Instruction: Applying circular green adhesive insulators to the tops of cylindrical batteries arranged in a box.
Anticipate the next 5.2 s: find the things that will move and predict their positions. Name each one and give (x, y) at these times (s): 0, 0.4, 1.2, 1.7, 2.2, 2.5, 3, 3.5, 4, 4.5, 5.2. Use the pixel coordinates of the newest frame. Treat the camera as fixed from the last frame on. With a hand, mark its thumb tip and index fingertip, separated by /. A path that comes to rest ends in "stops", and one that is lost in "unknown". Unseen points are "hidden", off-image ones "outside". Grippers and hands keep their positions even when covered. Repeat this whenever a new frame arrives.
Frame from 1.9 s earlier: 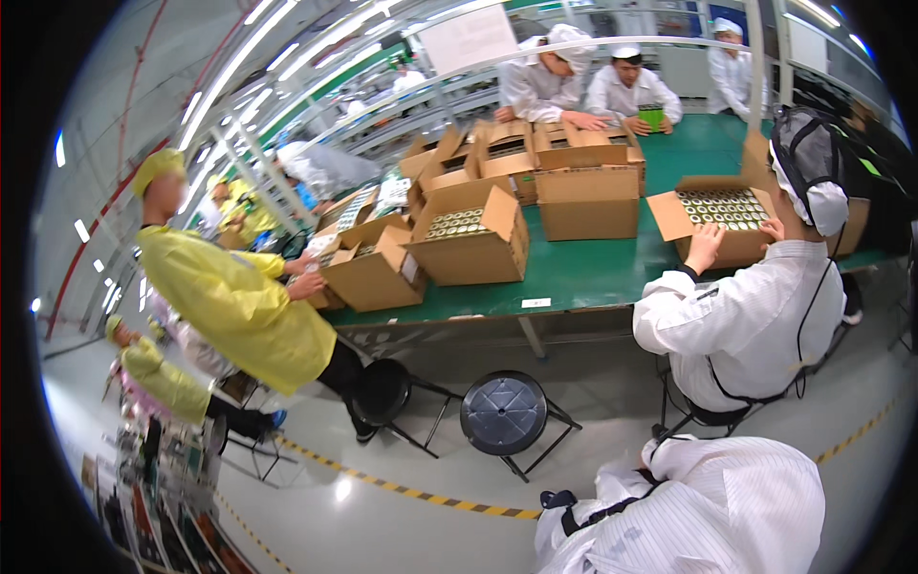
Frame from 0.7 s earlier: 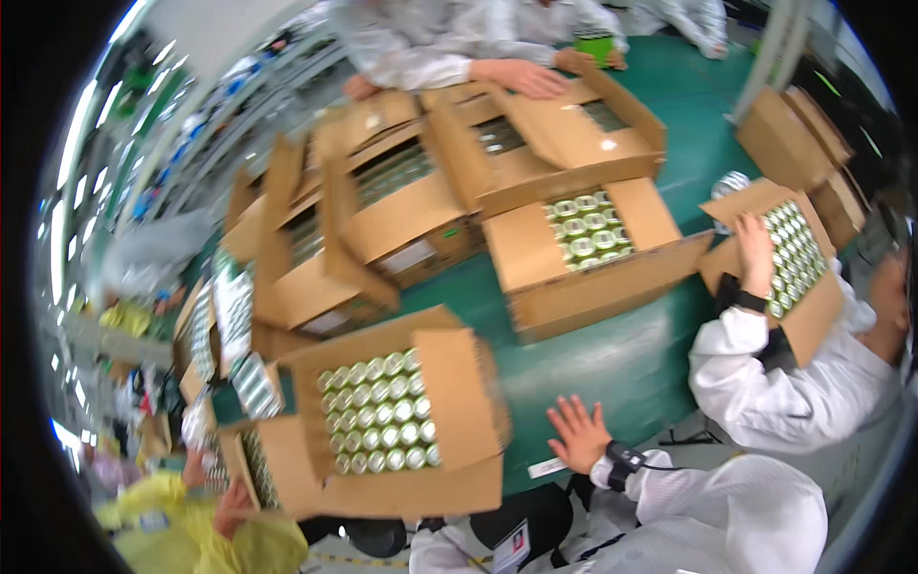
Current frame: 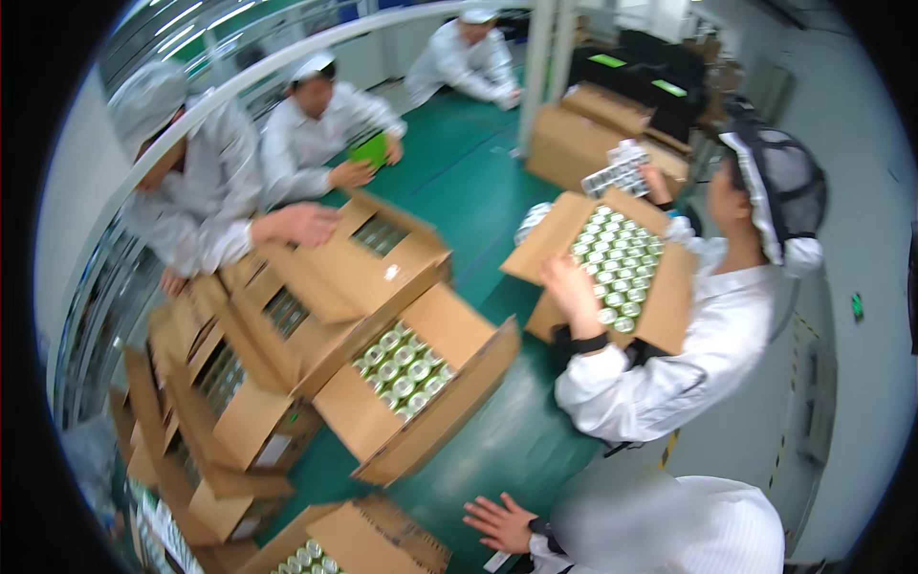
open cardboard box of green batteries: (333, 555) (333, 555) (333, 555) (337, 558) (347, 566) (361, 573) outside (384, 565) (398, 548) (381, 571) outside
left hand: (286, 572)/(271, 573) (272, 544)/(257, 540) outside outside outside outside unknown
right hand: (483, 539)/(466, 518) (480, 524)/(464, 506) (436, 485)/(419, 464) (366, 448)/(354, 448) (363, 452)/(349, 462) (365, 456)/(351, 466) (375, 480)/(361, 483) (387, 451)/(370, 454) (399, 436)/(383, 441) (453, 505)/(429, 511) (492, 506)/(498, 507)

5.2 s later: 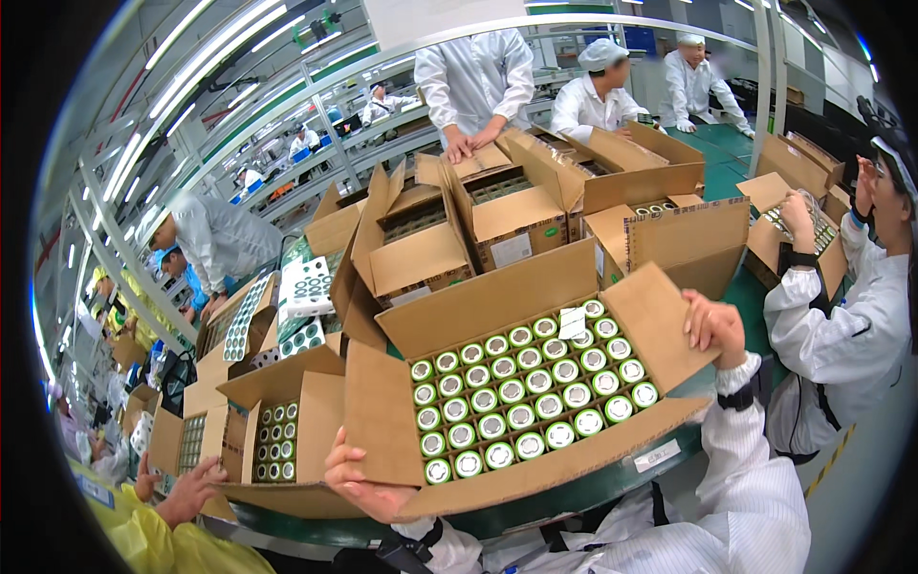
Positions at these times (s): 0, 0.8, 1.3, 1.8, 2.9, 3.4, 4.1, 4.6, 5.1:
open cardboard box of green batteries: (528, 395) (530, 386) (549, 387) (548, 392) (561, 393) (537, 377) (533, 378) (535, 369) (529, 399)
left hand: (343, 486)/(361, 466) (345, 469)/(340, 417) (411, 506)/(369, 476) (430, 507)/(390, 481) (566, 512)/(478, 464) (437, 448)/(424, 414) (487, 468)/(447, 452) (497, 465)/(449, 444) (493, 512)/(434, 490)
right hand: (711, 317)/(705, 347) (634, 429)/(636, 412) (673, 365)/(678, 368) (683, 364)/(685, 369) (680, 330)/(673, 343) (687, 380)/(663, 388) (641, 421)/(646, 387) (635, 330)/(619, 288) (637, 376)/(617, 321)

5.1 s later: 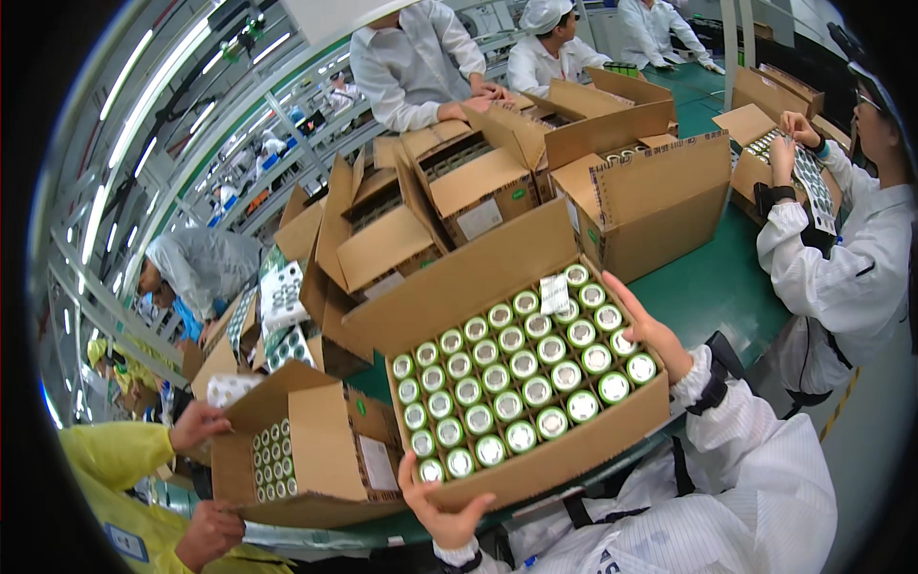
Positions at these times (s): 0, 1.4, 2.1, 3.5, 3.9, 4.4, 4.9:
open cardboard box of green batteries: (516, 376) (515, 378) (509, 382) (498, 391) stops
small white paper slip: (554, 294) (554, 294) (527, 266) (463, 308) (467, 314) (471, 318) (473, 318)
left hand: (498, 497)/(433, 483) (483, 501)/(408, 445) (479, 506)/(404, 443) (486, 503)/(407, 444) unknown
right hand: (629, 338)/(601, 279) (556, 257)/(556, 284) (547, 269)/(542, 259) (498, 303)/(494, 300) (496, 309)/(497, 306) (488, 316)/(486, 308) (480, 317)/(482, 304)

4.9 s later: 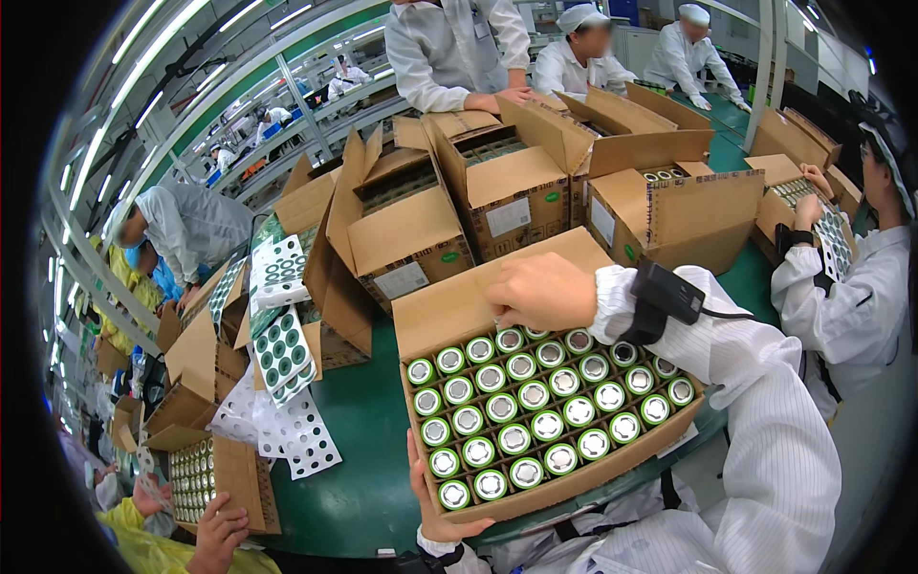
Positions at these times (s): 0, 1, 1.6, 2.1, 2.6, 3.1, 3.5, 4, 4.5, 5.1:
white sheet of green ring stickers: (280, 271) (280, 271) (281, 275) (246, 279) (490, 302) (487, 220) (431, 201) (432, 265) (487, 251) (519, 263)
right hand: (506, 323)/(510, 310) (569, 289)/(552, 261) (589, 298)/(578, 270) (603, 300)/(596, 259) (635, 459)/(582, 406) (530, 504)/(462, 519) (525, 201)/(514, 196) (484, 250)/(477, 232) (574, 234)/(569, 225) (585, 252)/(582, 257)

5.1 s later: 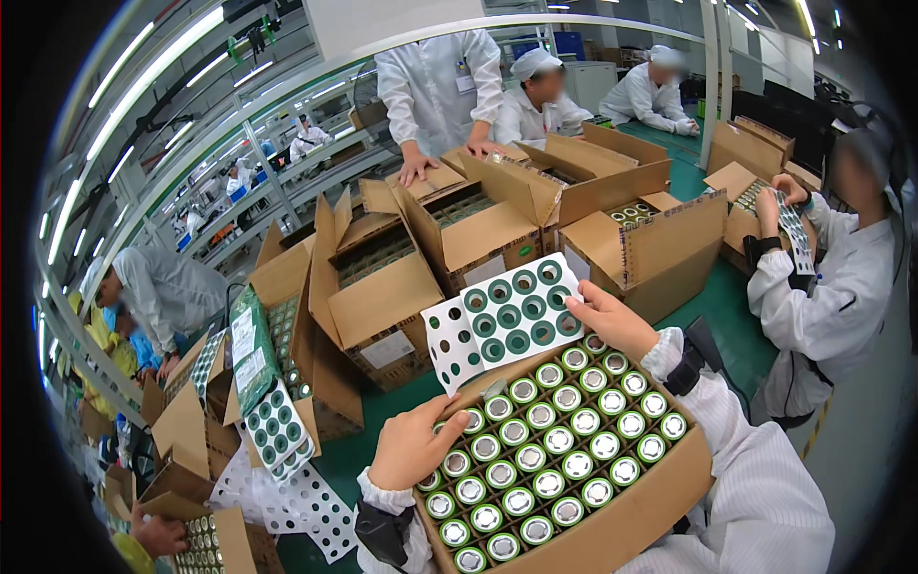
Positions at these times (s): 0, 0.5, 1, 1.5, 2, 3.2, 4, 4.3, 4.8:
white sheet of green ring stickers: (502, 320) (458, 325) (377, 422) (497, 434) (493, 428) (496, 435) (500, 437) (502, 433) (498, 414)
left hand: (466, 418)/(452, 404) (428, 426)/(407, 409) (549, 323)/(507, 262) (514, 347)/(497, 328) (501, 349)/(487, 358) (526, 375)/(518, 359) (521, 362)/(508, 369) (539, 365)/(507, 390) (515, 352)/(501, 365)
right hand: (567, 302)/(563, 306) (533, 316)/(533, 309) (498, 379)/(476, 372) (550, 388)/(548, 392) (552, 412)/(554, 385) (558, 395)/(566, 360) (564, 384)/(568, 376) (556, 411)/(562, 380) (560, 394)/(561, 382)

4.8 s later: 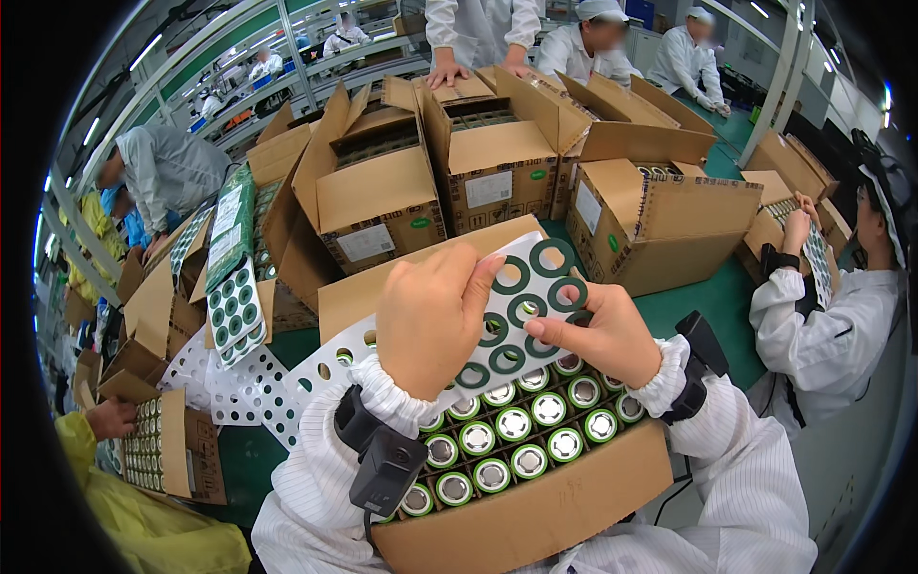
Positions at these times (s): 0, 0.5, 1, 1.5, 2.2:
white sheet of green ring stickers: (459, 333) (447, 318) (420, 301) (424, 318) (450, 326)
single green ring sticker: hidden hidden hidden (558, 290) (544, 311)
left hand: (495, 267)/(476, 279) (484, 245)/(443, 200) (475, 194)/(431, 175) (535, 242)/(508, 259) (491, 247)/(473, 266)
right hand: (533, 330)/(537, 318) (530, 308)/(528, 302) (481, 289)/(480, 281) (570, 284)/(563, 300) (538, 338)/(541, 335)

